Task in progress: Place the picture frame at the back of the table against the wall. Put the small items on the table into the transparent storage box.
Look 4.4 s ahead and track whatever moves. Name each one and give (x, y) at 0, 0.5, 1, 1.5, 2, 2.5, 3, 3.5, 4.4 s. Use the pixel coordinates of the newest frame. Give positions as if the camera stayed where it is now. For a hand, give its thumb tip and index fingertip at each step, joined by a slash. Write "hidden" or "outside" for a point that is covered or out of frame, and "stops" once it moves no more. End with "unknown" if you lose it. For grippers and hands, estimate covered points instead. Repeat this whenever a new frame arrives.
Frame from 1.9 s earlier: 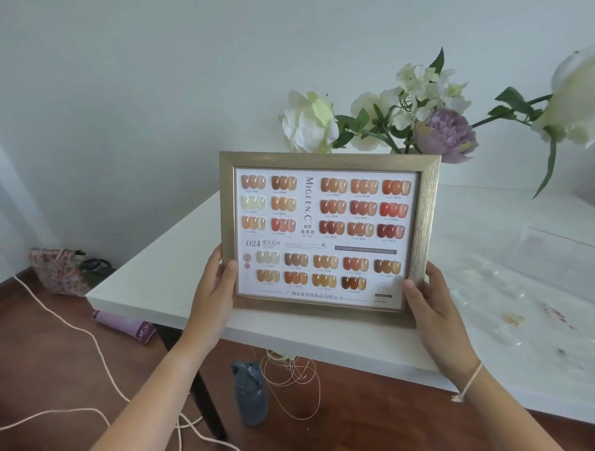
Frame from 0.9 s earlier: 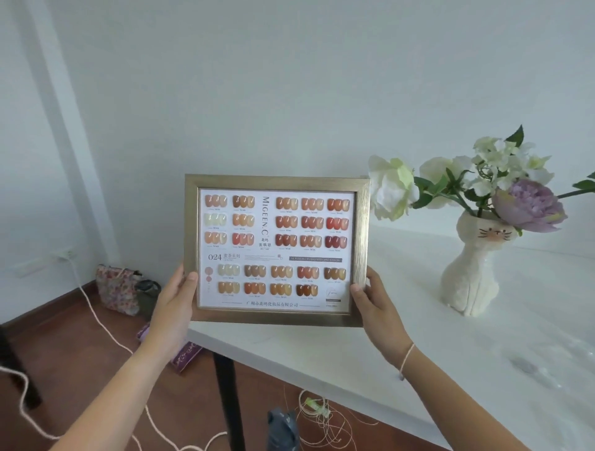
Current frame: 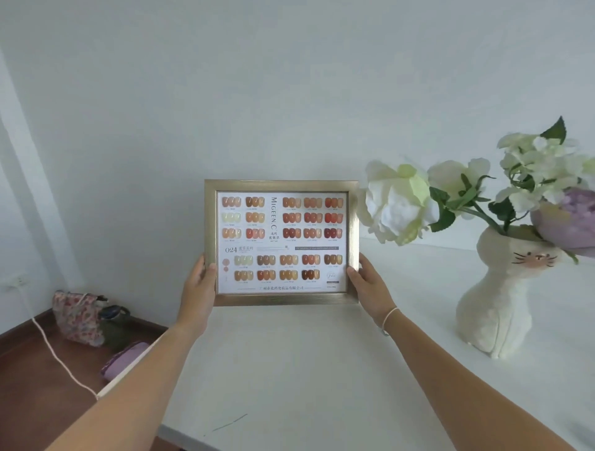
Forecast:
gold picture frame with nail color chart: (282, 242) (332, 243) (343, 234) (343, 232) (342, 235) stops
left hand: (215, 263)/(224, 250) (271, 260)/(280, 244) (282, 249)/(291, 234) (286, 249)/(293, 234) (285, 250)/(289, 237) (285, 252)/(283, 241) (273, 272)/(268, 258) (293, 308)/(290, 289) (557, 420)/(561, 394)
right hand: (347, 267)/(344, 249) (394, 269)/(391, 248) (402, 263)/(400, 245) (402, 259)/(401, 241) (403, 260)/(402, 244) (407, 261)/(412, 250) (410, 281)/(420, 266) (417, 329)/(422, 305) outside

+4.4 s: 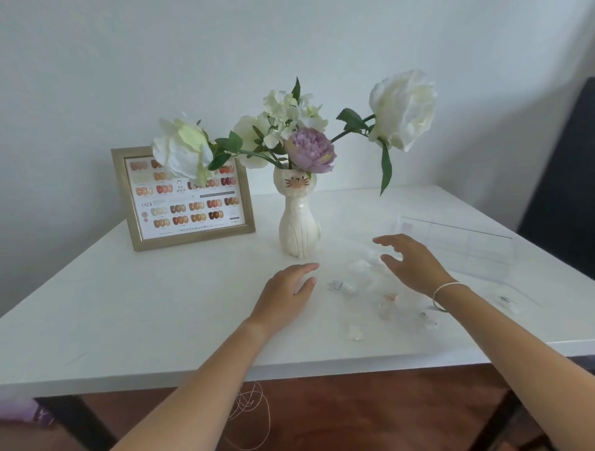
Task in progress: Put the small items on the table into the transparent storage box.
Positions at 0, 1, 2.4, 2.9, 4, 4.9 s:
small bag of iridescent rhinestones: (337, 285) (320, 278) (385, 231) (407, 225) hidden hidden
small bag of white charms: (361, 267) (368, 265) (415, 226) (405, 247) stops
small bag of pale silver charms: (355, 332) (355, 332) (355, 332) (355, 332) (355, 332) (348, 317)
small bag of gold charms: (390, 298) (390, 298) (390, 298) (390, 298) (390, 298) (385, 282)
left hand: (312, 278)/(319, 264) (314, 282)/(323, 270) (376, 218)/(388, 214) (398, 208)/(405, 207) (346, 297)/(357, 291) (348, 303)/(353, 302)
right hand: (383, 254)/(372, 241) (359, 260)/(352, 264) (415, 214)/(416, 219) (440, 209)/(433, 212) (387, 287)/(368, 276) (380, 275)/(379, 274)

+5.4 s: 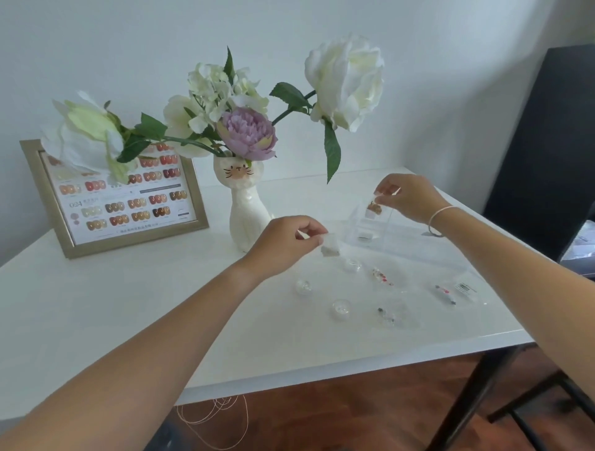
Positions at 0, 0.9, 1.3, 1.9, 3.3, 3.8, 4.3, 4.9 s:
small bag of pale silver charms: (330, 247) (365, 218) hidden hidden hidden hidden hidden hidden
small bag of gold charms: (375, 207) (364, 238) stops
small clear round jar: (334, 249) (334, 249) (334, 249) (326, 246) (377, 205) (399, 208) (402, 221) (406, 222)
small clear round jar: (352, 266) (352, 266) (352, 266) (362, 262) (418, 222) (417, 228) (417, 228) hidden
left hand: (322, 237)/(328, 236) (360, 206)/(363, 205) (346, 212)/(352, 207) (336, 249)/(340, 246) (392, 208)/(391, 207) (401, 207)/(399, 204) (406, 218)/(405, 217) (408, 215)/(408, 213)
right hand: (376, 199)/(376, 197) (394, 205)/(390, 203) (370, 236)/(364, 232) (348, 265)/(348, 258) (414, 222)/(425, 220) (426, 199)/(433, 205) (438, 204)/(440, 210) (422, 221)/(425, 225)

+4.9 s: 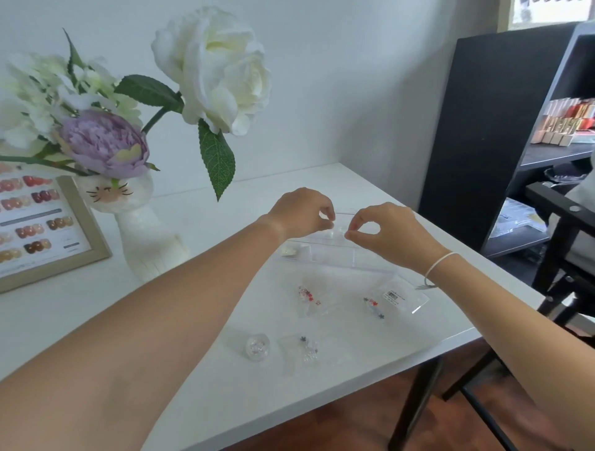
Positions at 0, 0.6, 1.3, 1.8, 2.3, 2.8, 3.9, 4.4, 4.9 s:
small round jar of pearly beads: (216, 322) (216, 322) (209, 321) (246, 280) (297, 224) (329, 229) hidden hidden hidden
small round jar of white beads: (258, 347) (258, 347) (274, 307) (337, 229) (343, 247) (346, 254) hidden hidden hidden
labeled clear bag of red and blue beads: (387, 302) (387, 302) (387, 302) (387, 302) (387, 302) (387, 302) (387, 302) (392, 303) (397, 213)
left hand: (332, 221)/(333, 219) (240, 285)/(246, 280) (214, 326)/(220, 326) (255, 283)/(261, 281) (304, 229)/(310, 227) (328, 229)/(330, 226) (331, 250)/(330, 254) (312, 289)/(313, 264) (302, 286)/(312, 274)
right hand: (343, 229)/(347, 233) (266, 341)/(266, 320) (266, 313)/(268, 305) (333, 232)/(339, 231) (338, 249)/(343, 242) (361, 214)/(363, 217) (381, 302)/(385, 273) (394, 283)/(377, 263) (404, 191)/(401, 175)

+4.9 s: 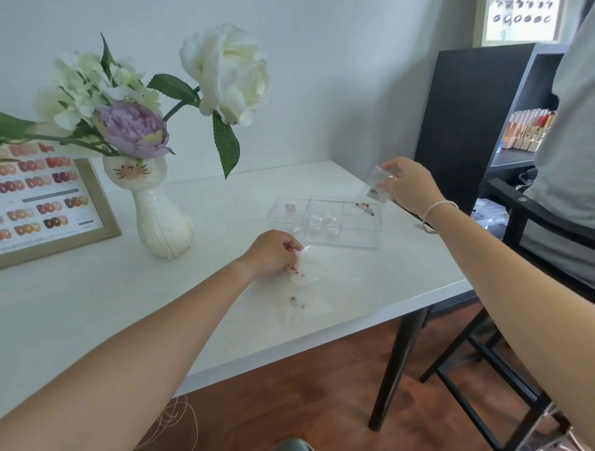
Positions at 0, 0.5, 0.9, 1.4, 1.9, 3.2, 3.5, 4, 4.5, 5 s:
labeled clear bag of red and blue beads: (372, 195) (358, 235) (358, 235) (358, 235) (358, 235) (358, 235) (358, 235) (358, 235) hidden hidden
clear bag of red beads: (297, 268) (288, 253) (277, 229) (277, 229) (320, 207) (352, 229) (352, 229) (352, 229) hidden hidden
clear bag of dark beads: (297, 303) (297, 303) (297, 303) (308, 299) (382, 244) (383, 197) (366, 199) hidden hidden hidden
left hand: (292, 259)/(301, 251) (290, 231)/(297, 225) (275, 204)/(284, 199) (277, 205)/(284, 199) (320, 181)/(328, 176) (320, 182)/(329, 176) (284, 193)/(284, 180) (283, 214)/(272, 201) (283, 216)/(269, 205) (279, 212)/(266, 218)
right hand: (380, 180)/(379, 166) (358, 202)/(354, 196) (313, 273)/(311, 270) (317, 297)/(317, 286) (398, 232)/(388, 233) (394, 170)/(371, 164) (375, 173)/(355, 168) (362, 201)/(348, 193) (361, 222)/(391, 204) (359, 229)/(357, 217)

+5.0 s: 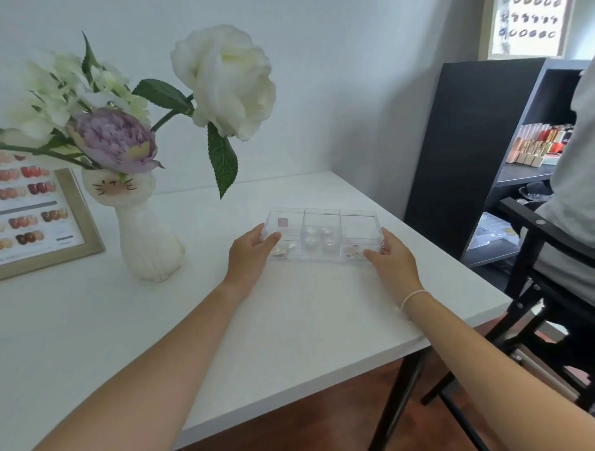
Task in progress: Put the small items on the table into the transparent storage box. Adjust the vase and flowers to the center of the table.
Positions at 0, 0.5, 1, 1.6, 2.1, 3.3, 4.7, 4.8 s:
white cat vase with flowers: (139, 225) (139, 225) (139, 225) (139, 225) (139, 225) (139, 225) (175, 204) (184, 198)
transparent compartment storage box: (322, 235) (309, 207) (298, 187) (292, 184) stops
left hand: (279, 231)/(264, 238) (273, 204)/(262, 210) (268, 186)/(258, 194) (265, 183)/(256, 190) (266, 188)/(266, 182) (101, 287)/(98, 264) (167, 230)/(161, 208) (175, 223)/(172, 202)
right hand: (366, 251)/(364, 238) (345, 210)/(351, 192) (330, 186)/(333, 171) (325, 184)/(325, 168) (330, 184)/(335, 171) (162, 291)/(178, 254) (184, 234)/(192, 207) (192, 227)/(200, 201)

